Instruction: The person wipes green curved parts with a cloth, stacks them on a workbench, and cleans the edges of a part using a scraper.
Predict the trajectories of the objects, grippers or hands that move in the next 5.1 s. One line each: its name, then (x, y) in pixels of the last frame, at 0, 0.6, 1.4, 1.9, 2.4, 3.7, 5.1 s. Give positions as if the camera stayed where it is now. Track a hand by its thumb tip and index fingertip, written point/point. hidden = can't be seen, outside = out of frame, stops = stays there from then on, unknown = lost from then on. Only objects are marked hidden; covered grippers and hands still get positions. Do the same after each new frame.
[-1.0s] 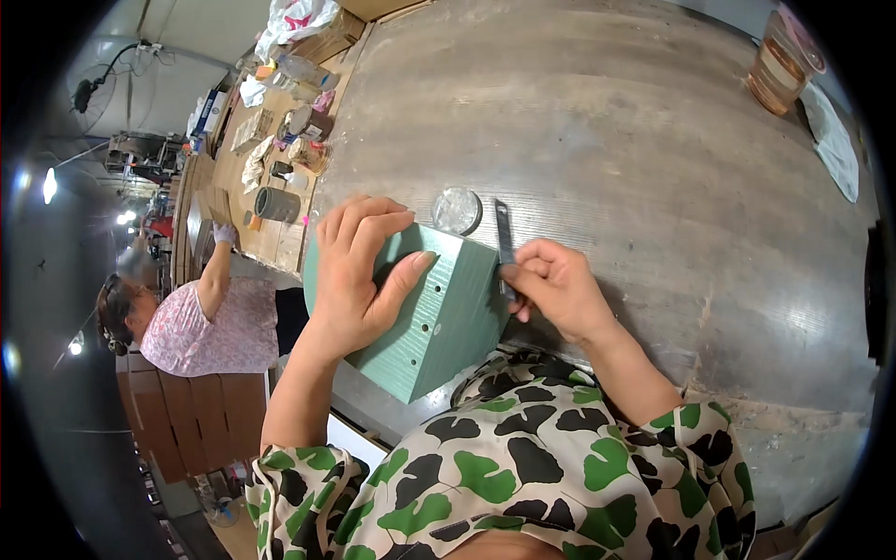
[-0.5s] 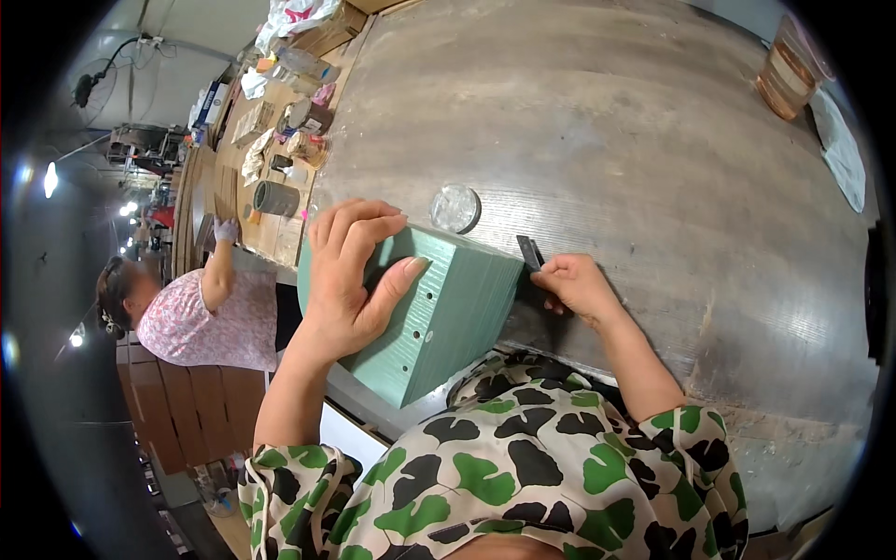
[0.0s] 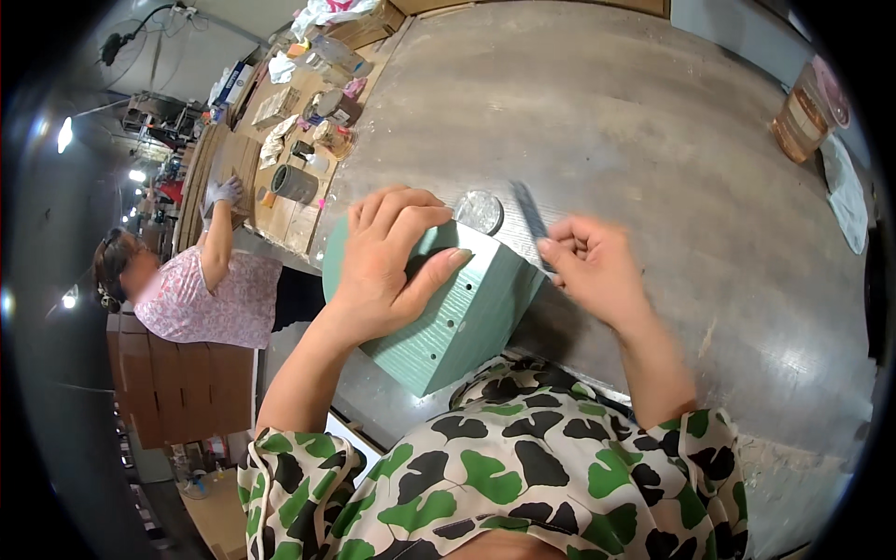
stack of green curved parts: (434, 301) (429, 304) (426, 304) (434, 276) (432, 301) (429, 298) (427, 288)
flat metal scraper blade: (533, 224) (535, 257) (523, 245) (609, 191) (616, 241) (600, 253) (600, 253)
left hand: (454, 256)/(441, 218) (456, 250)/(447, 216) (456, 248)/(446, 218) (488, 243)/(462, 219) (461, 227)/(441, 194) (444, 375)/(438, 361) (457, 374)/(451, 365)
right hand: (538, 254)/(539, 261) (533, 274)/(533, 284) (528, 270)/(534, 276) (607, 225)/(605, 225) (613, 250)/(618, 253) (516, 272)/(509, 254) (526, 261)/(514, 246)

